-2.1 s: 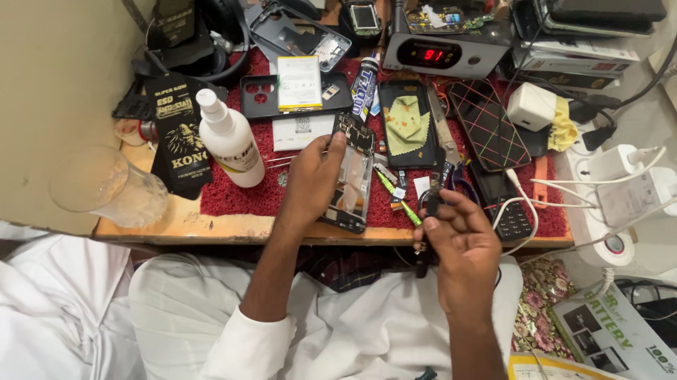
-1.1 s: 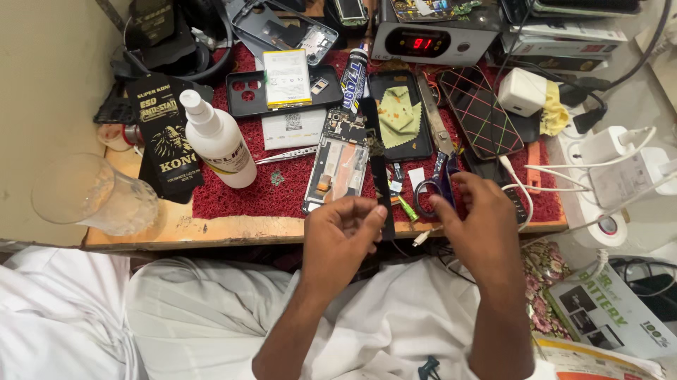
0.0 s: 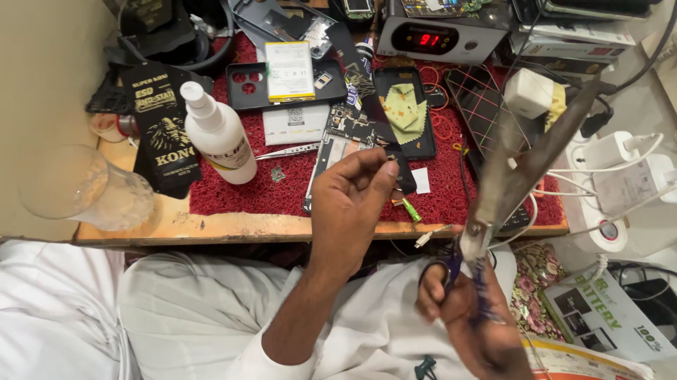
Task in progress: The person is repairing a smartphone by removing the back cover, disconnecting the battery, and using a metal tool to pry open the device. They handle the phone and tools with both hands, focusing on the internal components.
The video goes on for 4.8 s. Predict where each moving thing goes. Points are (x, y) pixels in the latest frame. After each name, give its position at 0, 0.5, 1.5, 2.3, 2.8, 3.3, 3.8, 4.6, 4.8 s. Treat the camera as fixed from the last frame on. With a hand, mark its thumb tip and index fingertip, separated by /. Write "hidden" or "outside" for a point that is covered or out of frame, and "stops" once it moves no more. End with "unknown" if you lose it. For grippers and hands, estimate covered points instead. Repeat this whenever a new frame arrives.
large scissors with purple handles: (479, 227) (439, 249) (431, 255) (436, 256) (436, 254) (433, 251) (435, 248) (426, 183) (427, 155)
thin black card strip: (368, 100) (375, 106) (377, 125) (398, 185) (400, 215) (407, 225) (418, 240) (415, 206) (417, 176)
left hand: (392, 168)/(396, 159) (397, 188)/(389, 155) (401, 213)/(374, 153) (402, 214)/(362, 165) (405, 224)/(371, 180) (399, 210)/(368, 161) (409, 225)/(382, 166) (415, 176)/(436, 155) (416, 140)/(432, 134)
right hand: (482, 264)/(449, 231) (421, 364)/(445, 235) (421, 367)/(444, 247) (422, 362)/(448, 246) (409, 357)/(446, 244) (407, 344)/(445, 240) (405, 338)/(447, 233) (409, 252)/(431, 183) (413, 222)/(430, 158)

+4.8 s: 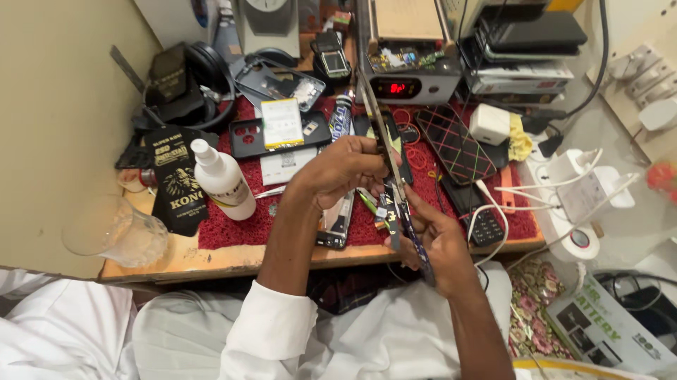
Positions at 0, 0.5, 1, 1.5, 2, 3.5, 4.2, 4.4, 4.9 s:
large scissors with purple handles: (397, 182) (410, 175) (409, 158) (388, 151) stops
thin black card strip: (390, 201) (340, 115) (287, 67) (294, 93) (317, 164) (363, 165) (373, 184) (367, 182) (337, 199)
black card offcut strip: hidden (347, 102) (286, 59) (292, 96) (298, 131) stops
left hand: (385, 170)/(399, 165) (352, 130)/(356, 130) (295, 80)/(291, 88) (302, 103)/(290, 109) (330, 165)/(342, 185) (331, 231)/(300, 201) (332, 214)/(322, 207) (333, 210)/(325, 202) (330, 206)/(326, 199)
right hand: (391, 241)/(404, 185) (416, 223)/(419, 174) (410, 207)/(418, 167) (368, 160)/(377, 139) (340, 182)/(327, 157) (362, 163)/(375, 134) (377, 180)/(380, 171) (374, 178)/(378, 167) (343, 208)/(326, 195)

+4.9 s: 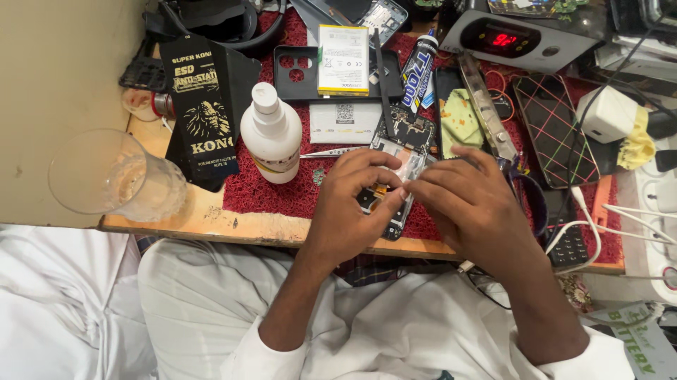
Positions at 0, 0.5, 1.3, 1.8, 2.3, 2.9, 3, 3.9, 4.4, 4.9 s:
thin black card strip: (415, 188) (418, 182) (395, 191) (395, 191) (393, 188) (388, 187) (388, 186) (395, 191) stops
left hand: (403, 195)/(399, 184) (387, 234)/(381, 192) (386, 238)/(376, 202) (385, 237)/(375, 203) (386, 236)/(375, 202) (398, 247)/(373, 202) (401, 246)/(372, 198) (397, 240)/(363, 201) (395, 239)/(370, 210) (393, 235)/(378, 218)
right hand: (420, 201)/(406, 182) (412, 187)/(408, 175) (394, 199)/(385, 197) (396, 196)/(389, 195) (391, 195)/(388, 187) (383, 195)/(380, 185) (379, 194)/(376, 181) (406, 204)/(403, 187) (401, 200)/(395, 183) (409, 201)/(397, 185)

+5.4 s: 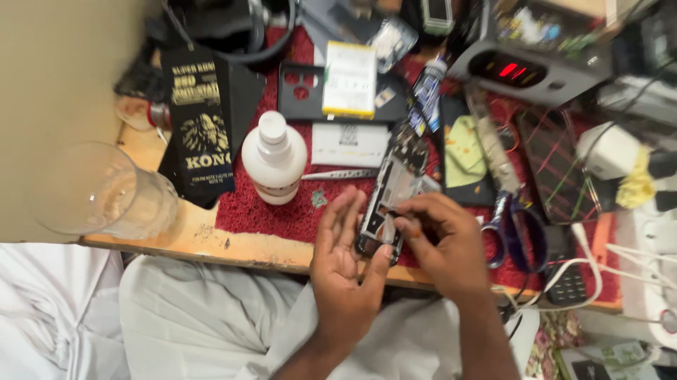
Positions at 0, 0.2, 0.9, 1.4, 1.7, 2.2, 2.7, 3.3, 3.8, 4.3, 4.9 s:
opened smartphone: (392, 192) (394, 187) (459, 219) (523, 279) (539, 283) (524, 280) (414, 225) (408, 224) (402, 221) stops
thin black card strip: (399, 213) (404, 209) hidden hidden hidden hidden (414, 259) (417, 262) (409, 261) (413, 263) (420, 265)
left hand: (386, 251)/(348, 199) (391, 238)/(372, 192) (439, 290)/(436, 270) outside outside outside (384, 260)/(380, 242) (373, 249)/(371, 231) (365, 244)/(363, 228) stops
right hand: (398, 224)/(398, 213) (398, 221)/(399, 209) (444, 255)/(443, 239) (483, 295)/(488, 280) (493, 313)/(497, 298) (479, 296)/(481, 285) (405, 262)/(414, 254) (399, 255)/(406, 246) (393, 254)/(398, 243) (404, 260)/(403, 239) (403, 255)/(407, 238)

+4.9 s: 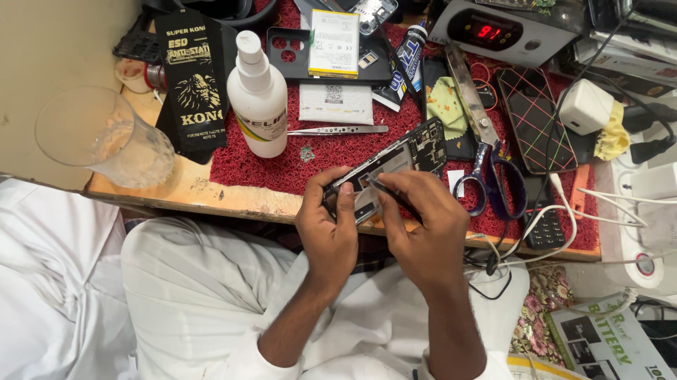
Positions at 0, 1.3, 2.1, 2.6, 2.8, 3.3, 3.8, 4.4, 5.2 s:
opened smartphone: (386, 170) (386, 169) (408, 180) (408, 186) (409, 186) (415, 183) (413, 177) (418, 175) (405, 164)
thin black card strip: (399, 201) (398, 194) (434, 217) (434, 223) (433, 224) (412, 215) hidden hidden hidden
left hand: (349, 188)/(347, 172) (356, 188)/(348, 171) (379, 204)/(376, 197) (382, 219)/(385, 209) (384, 221)/(384, 213) (376, 210)/(380, 198) (377, 204)/(376, 193) (378, 214)/(382, 195) (370, 194)/(366, 180)
right hand: (384, 194)/(385, 175) (383, 188)/(383, 170) (411, 204)/(415, 187) (414, 213)/(415, 191) (414, 217)/(417, 194) (409, 216)/(413, 203) (407, 204)/(408, 194) (414, 203)/(425, 192) (400, 196)/(398, 186)

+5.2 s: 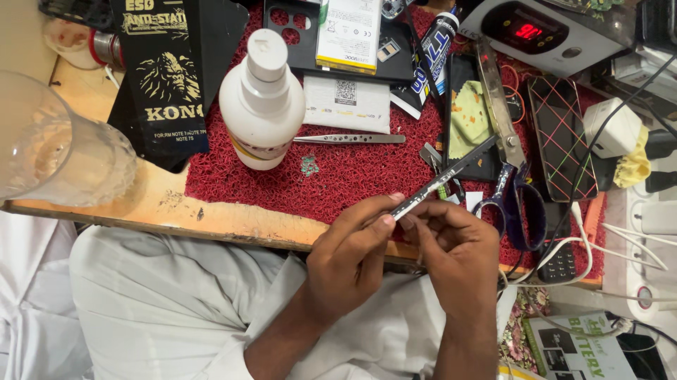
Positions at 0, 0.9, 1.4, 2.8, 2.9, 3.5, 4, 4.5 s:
opened smartphone: (428, 190) (437, 201) (441, 210) (442, 216) (445, 217) (414, 186) (407, 181) (407, 181)
thin black card strip: hidden hidden (457, 290) (425, 221) (427, 222) (420, 216) (436, 216) (442, 233)
left hand: (389, 229)/(388, 216) (398, 243)/(404, 237) (413, 255)/(409, 253) (406, 282)/(397, 238) (411, 278)/(401, 228) (390, 215)/(389, 186) (378, 204)/(377, 172) (375, 203)/(375, 172)
right hand: (413, 219)/(411, 207) (429, 232)/(425, 230) (443, 243)/(440, 237) (449, 240)/(468, 227) (448, 238)/(467, 224) (432, 221)/(430, 201) (460, 232)/(453, 208) (454, 247)/(448, 226)

